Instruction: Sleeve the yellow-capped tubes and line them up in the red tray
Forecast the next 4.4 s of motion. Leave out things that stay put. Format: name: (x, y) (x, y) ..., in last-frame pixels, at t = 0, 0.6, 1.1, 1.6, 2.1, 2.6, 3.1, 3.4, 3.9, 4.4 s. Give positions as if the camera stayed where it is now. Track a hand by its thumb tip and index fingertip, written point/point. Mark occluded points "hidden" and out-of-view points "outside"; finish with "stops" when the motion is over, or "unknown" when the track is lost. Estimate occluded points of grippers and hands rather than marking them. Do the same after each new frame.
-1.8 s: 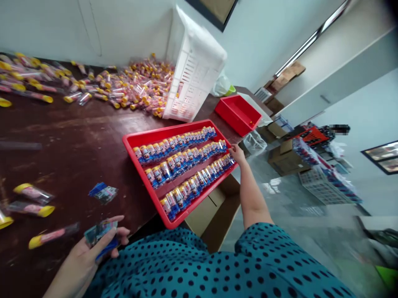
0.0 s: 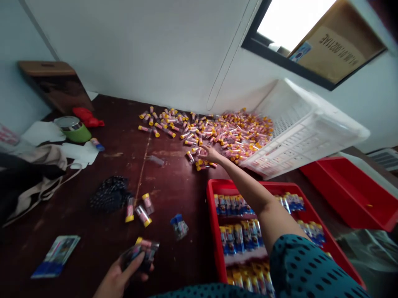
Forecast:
bunch of blue printed sleeves: (137, 259) (131, 286) (144, 286) (146, 288) (156, 296) outside outside outside outside (176, 293)
yellow-capped tube: hidden (174, 214) outside outside outside outside outside outside outside outside
left hand: (146, 254)/(146, 250) (143, 277)/(145, 271) (160, 288)/(159, 273) (168, 297)/(158, 293) outside outside/(193, 297) outside/(195, 294) outside/(195, 288) (200, 294)/(196, 286) outside/(189, 281)
right hand: (199, 156)/(200, 146) (179, 198)/(177, 194) (162, 287)/(163, 286) (197, 256)/(194, 238) (188, 277)/(186, 257) outside/(194, 292) outside outside/(193, 290) (287, 250)/(281, 241) (347, 247)/(344, 255)

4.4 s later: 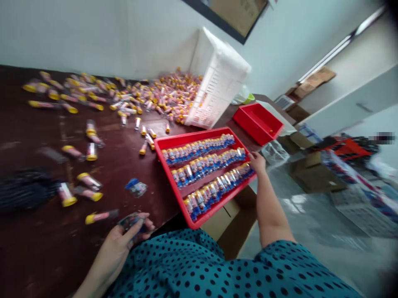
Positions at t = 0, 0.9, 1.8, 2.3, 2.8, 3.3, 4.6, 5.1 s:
bunch of blue printed sleeves: (132, 225) (92, 231) (107, 226) (111, 230) (103, 232) (113, 229) (136, 220) (143, 218)
yellow-capped tube: (144, 147) (123, 206) (140, 188) (147, 179) (147, 176) (139, 203) (185, 175) (221, 157)
left hand: (146, 221)/(146, 215) (106, 220)/(108, 218) (128, 225)/(120, 226) (130, 230)/(124, 228) (122, 228)/(116, 229) (131, 226)/(127, 226) (147, 212)/(149, 210) (150, 214)/(151, 208)
right hand: (246, 151)/(246, 156) (113, 218)/(117, 216) (139, 183)/(135, 178) (144, 182)/(140, 187) (144, 175)/(142, 172) (136, 198)/(135, 190) (191, 168)/(189, 165) (218, 153)/(220, 152)

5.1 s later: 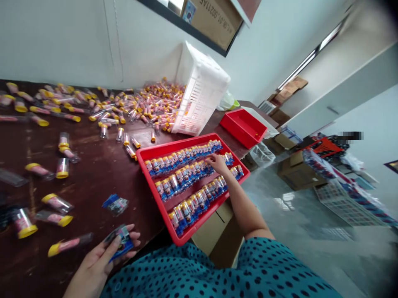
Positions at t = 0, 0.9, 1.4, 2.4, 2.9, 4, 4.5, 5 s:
bunch of blue printed sleeves: (119, 242) (39, 271) (75, 257) (99, 268) (87, 254) (79, 250) (103, 249) (86, 252)
yellow-capped tube: (131, 152) (103, 171) (85, 234) (110, 247) (124, 227) (128, 205) (122, 222) (132, 204)
left hand: (126, 236)/(130, 228) (54, 264)/(62, 253) (74, 260)/(88, 248) (109, 262)/(121, 248) (111, 248)/(110, 239) (108, 242)/(101, 238) (119, 244)/(126, 237) (111, 242)/(106, 244)
right hand: (205, 161)/(207, 159) (101, 177)/(96, 176) (71, 248)/(73, 248) (105, 264)/(103, 258) (117, 238)/(120, 238) (126, 214)/(122, 215) (114, 242)/(118, 239) (130, 205)/(127, 199)

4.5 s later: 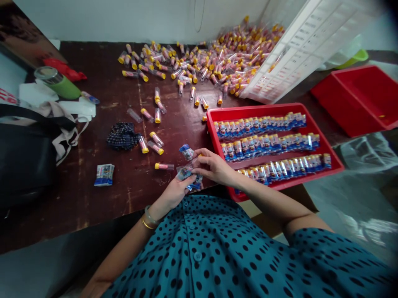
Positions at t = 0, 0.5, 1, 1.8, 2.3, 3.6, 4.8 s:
bunch of blue printed sleeves: (186, 174) (176, 171) (173, 174) (184, 171) (188, 171) (186, 169) (161, 168)
yellow-capped tube: (195, 162) (204, 151) (202, 157) (203, 162) (200, 174) (301, 132) hidden
yellow-capped tube: (205, 118) (205, 118) (205, 118) (205, 118) (205, 118) (205, 118) (188, 148)
left hand: (197, 175)/(199, 173) (190, 172)/(186, 172) (191, 172)/(187, 172) (198, 174)/(196, 172) (202, 173)/(198, 168) (196, 170)/(195, 168) (173, 164)/(172, 167)
right hand: (194, 172)/(195, 171) (209, 149)/(205, 144) (210, 147)/(204, 145) (206, 158)/(205, 153) (201, 177)/(202, 173) (300, 126)/(301, 121) (188, 145)/(185, 149)

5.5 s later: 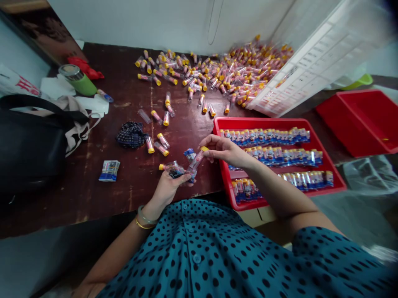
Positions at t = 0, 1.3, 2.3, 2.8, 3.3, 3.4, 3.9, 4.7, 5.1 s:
bunch of blue printed sleeves: (177, 172) (192, 168) (193, 170) (192, 172) (160, 169) (161, 170) (174, 168) (179, 170) (187, 168)
yellow-capped tube: (198, 159) (203, 176) hidden hidden hidden hidden hidden hidden hidden
yellow-capped tube: (212, 111) (212, 111) (212, 111) (212, 111) (207, 108) (206, 106) (195, 156) (197, 162) (200, 170)
left hand: (193, 175)/(187, 173) (206, 174)/(204, 169) (205, 177)/(198, 167) (202, 172)/(198, 170) (171, 169)/(169, 166) (171, 168)/(169, 167) (187, 169)/(185, 164) (194, 173)/(188, 171) (200, 172)/(200, 166)
right hand: (203, 155)/(203, 149) (206, 178)/(206, 174) unknown

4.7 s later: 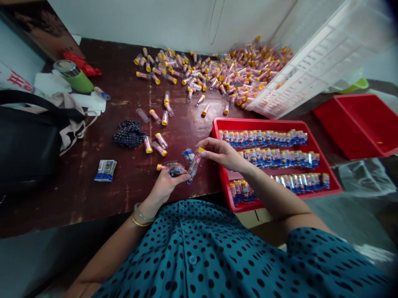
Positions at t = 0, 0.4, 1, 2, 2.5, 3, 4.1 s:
bunch of blue printed sleeves: (177, 171) (185, 169) (191, 170) (171, 165) (186, 165) (192, 170) (195, 166)
yellow-capped tube: (195, 163) (199, 171) (210, 169) (207, 156) (203, 158) (203, 168) (208, 163)
left hand: (192, 174)/(186, 171) (198, 173)/(199, 167) (202, 169)/(203, 168) (183, 165)/(185, 166) (199, 169)/(198, 159) (203, 173)/(204, 170) (204, 168)/(206, 166)
right hand: (200, 153)/(198, 149) (200, 176)/(199, 166) (224, 162)/(223, 155) (205, 163)/(202, 151) (207, 163)/(204, 148) (206, 172)/(204, 164) (207, 184)/(211, 143)

